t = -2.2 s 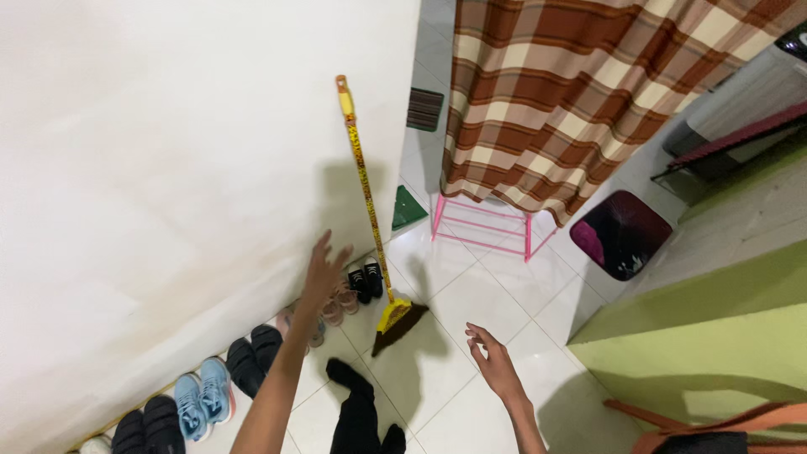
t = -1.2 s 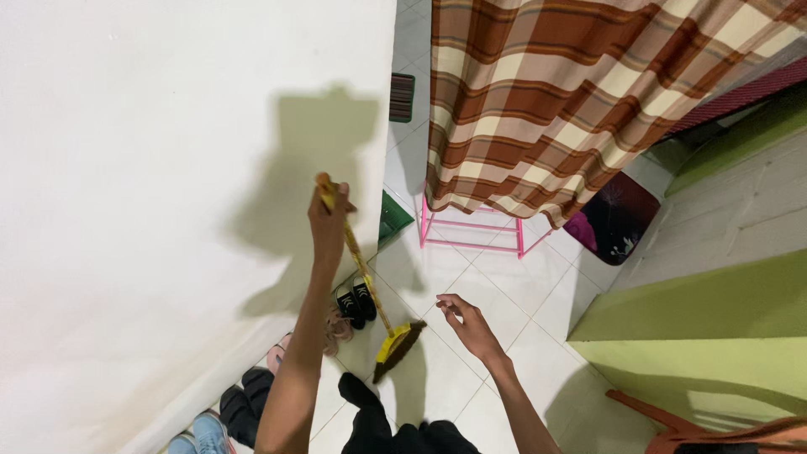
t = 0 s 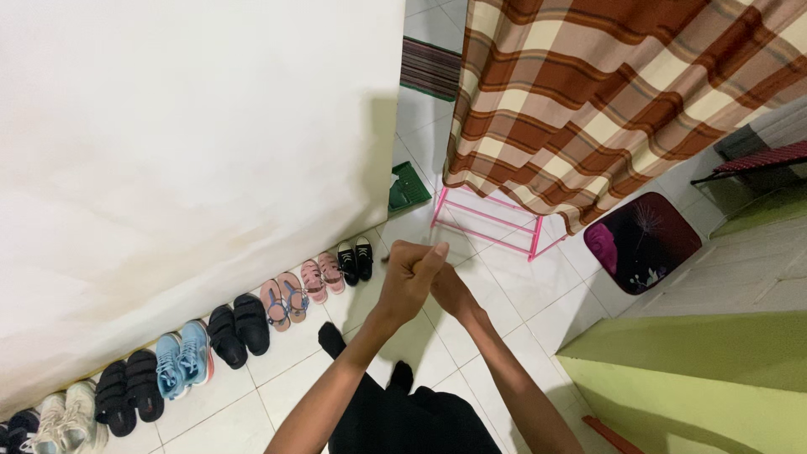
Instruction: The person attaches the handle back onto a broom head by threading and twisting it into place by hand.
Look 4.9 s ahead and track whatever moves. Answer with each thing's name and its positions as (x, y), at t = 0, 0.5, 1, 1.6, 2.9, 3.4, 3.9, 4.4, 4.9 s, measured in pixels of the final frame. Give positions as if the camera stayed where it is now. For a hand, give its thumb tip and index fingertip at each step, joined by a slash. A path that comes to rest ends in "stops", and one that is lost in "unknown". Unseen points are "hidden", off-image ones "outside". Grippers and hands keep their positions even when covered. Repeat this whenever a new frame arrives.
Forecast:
yellow broom with brown bristles: (415, 265) (422, 242) (421, 246) (425, 265) (442, 306) (492, 294) (505, 305) (493, 307) (472, 313)
left hand: (443, 247)/(423, 279) (456, 252)/(445, 277) (444, 246)/(439, 276) (447, 248)/(440, 284) (451, 257)/(453, 301) (483, 283)/(471, 320) (494, 305)/(479, 334) (485, 306)/(473, 337) (473, 316)/(461, 353)
right hand: (419, 268)/(422, 279) (425, 261)/(421, 254) (422, 261)/(423, 263) (420, 284)/(424, 268) (442, 314)/(446, 305) (488, 306)/(492, 296) (500, 319)/(500, 309) (488, 325)/(487, 310) (472, 336)/(470, 321)

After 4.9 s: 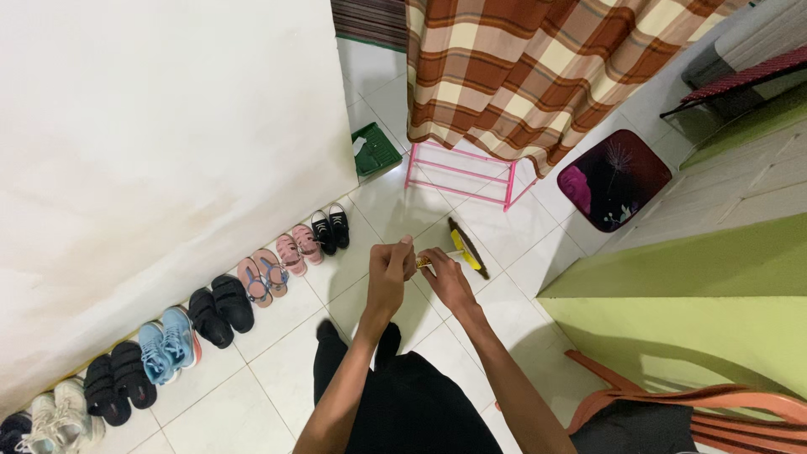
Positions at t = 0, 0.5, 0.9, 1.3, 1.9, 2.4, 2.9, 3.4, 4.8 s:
yellow broom with brown bristles: (435, 259) (417, 300) (407, 344) (434, 339) (503, 286) (500, 292) (468, 323) (435, 358) (512, 344)
left hand: (406, 237)/(399, 274) (380, 285)/(374, 324) (370, 354)/(363, 397) (392, 351)/(386, 391) (480, 288)/(470, 322) (478, 295)/(476, 333) (442, 326)/(437, 365) (399, 370)/(399, 414) (485, 368)/(470, 403)
right hand: (423, 269)/(420, 255) (402, 305)/(402, 292) (399, 343)/(396, 331) (421, 338)/(419, 325) (485, 292)/(483, 282) (479, 301)/(475, 290) (449, 326)/(446, 317) (417, 357)/(415, 346) (495, 340)/(493, 328)

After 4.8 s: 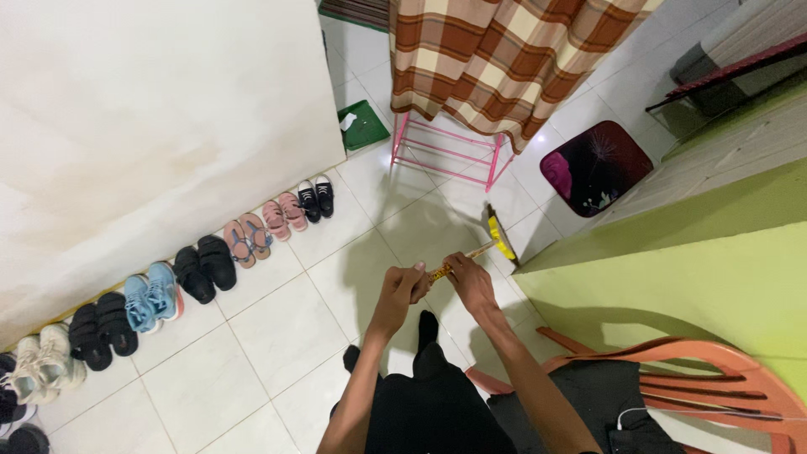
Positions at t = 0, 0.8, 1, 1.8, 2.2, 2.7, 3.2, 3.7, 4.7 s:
yellow broom with brown bristles: (456, 264) (513, 218) (512, 210) (477, 214) (454, 218) (449, 207) (436, 201) (430, 201) (347, 266)
left hand: (419, 261)/(406, 296) (509, 193)/(492, 224) (515, 175)/(495, 206) (491, 145)/(472, 185) (485, 144)/(471, 191) (438, 164)/(442, 214) (416, 189)/(427, 224) (401, 189)/(416, 222) (300, 238)/(322, 281)
right hand: (449, 273)/(448, 263) (498, 231)/(491, 218) (493, 224)/(488, 216) (455, 227)/(459, 223) (438, 240)/(440, 240) (438, 228)/(431, 212) (429, 223)/(422, 212) (421, 223)/(415, 215) (353, 276)/(346, 267)

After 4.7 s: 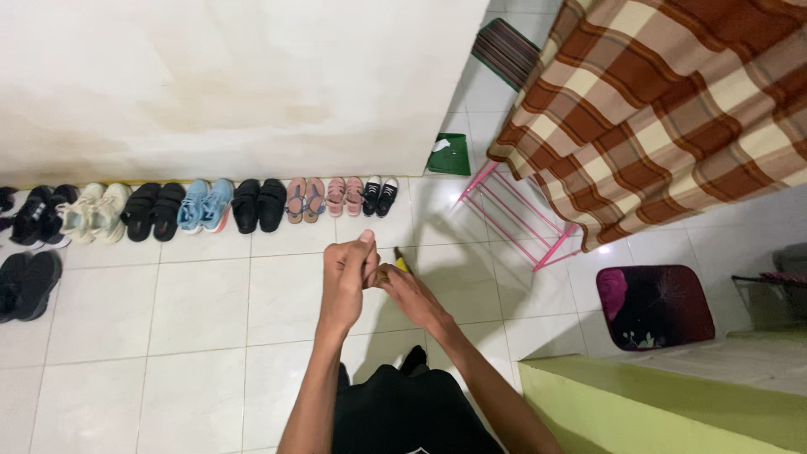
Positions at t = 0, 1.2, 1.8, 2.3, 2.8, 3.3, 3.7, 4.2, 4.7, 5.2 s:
yellow broom with brown bristles: (385, 274) (397, 252) (372, 276) (335, 306) (307, 324) (352, 334) (419, 341) (411, 340) (386, 335) (367, 330)
left hand: (365, 234)/(363, 278) (373, 263)/(375, 296) (343, 278)/(345, 314) (284, 297)/(290, 334) (246, 301)/(246, 340) (271, 293)/(278, 336) (379, 343)/(387, 323) (396, 325)/(394, 342) (382, 323)/(379, 345) (367, 332)/(337, 351)
right hand: (381, 283)/(379, 271) (394, 274)/(390, 261) (367, 287)/(371, 270) (330, 316)/(335, 304) (307, 328)/(314, 320) (356, 330)/(365, 321) (418, 337)/(423, 329) (400, 333)/(405, 323) (375, 330)/(378, 316) (358, 322)/(358, 325)

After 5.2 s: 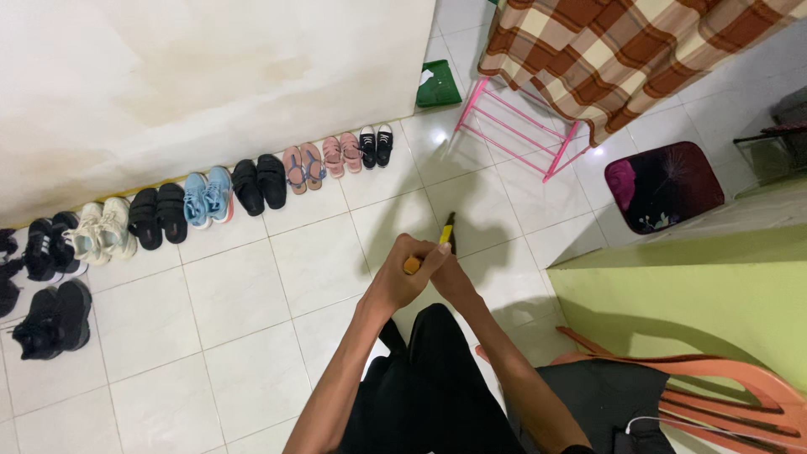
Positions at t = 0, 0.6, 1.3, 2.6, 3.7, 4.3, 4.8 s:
yellow broom with brown bristles: (434, 256) (485, 270) (549, 277) (584, 235) (563, 236) (511, 212) (457, 214)
left hand: (445, 246)/(418, 274) (459, 241)/(431, 273) (568, 245)/(539, 270) (682, 205)/(644, 242) (623, 210)/(597, 241) (522, 193)/(509, 222) (441, 182)/(419, 216)
right hand: (416, 257)/(416, 261) (453, 274)/(461, 266) (514, 279)/(514, 272) (539, 237)/(534, 232) (521, 235)/(523, 233) (478, 221)/(478, 217) (432, 223)/(434, 212)

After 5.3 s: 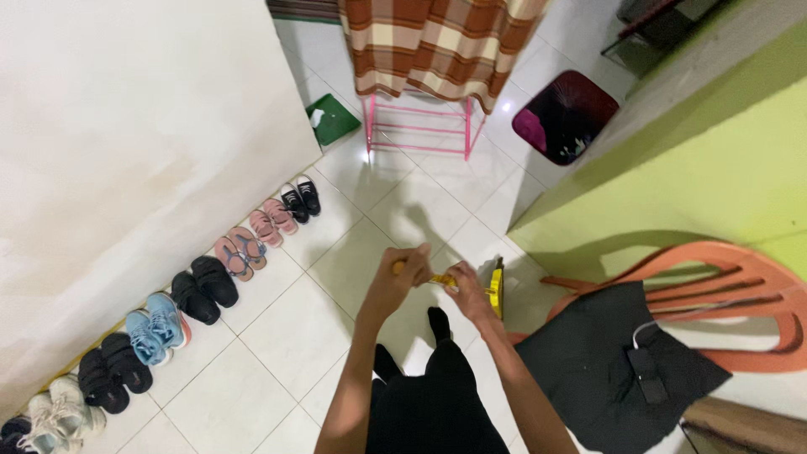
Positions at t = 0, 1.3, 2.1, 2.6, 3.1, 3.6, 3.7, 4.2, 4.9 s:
yellow broom with brown bristles: (456, 282) (428, 286) (464, 286) (465, 283) (437, 264) (405, 241) (399, 235) (394, 215) (385, 201)
left hand: (426, 246)/(414, 281) (458, 272)/(431, 310) (454, 269)/(435, 308) (460, 254)/(440, 294) (440, 244)/(426, 285) (404, 227)/(398, 269) (396, 217)/(390, 260) (401, 176)/(407, 218) (363, 169)/(394, 209)
right hand: (446, 286)/(447, 276) (412, 281)/(416, 288) (454, 290)/(456, 281) (451, 285)/(455, 276) (431, 269)/(426, 257) (403, 247)/(408, 253) (398, 241)/(405, 249) (389, 236)/(391, 236) (385, 219)/(378, 217)

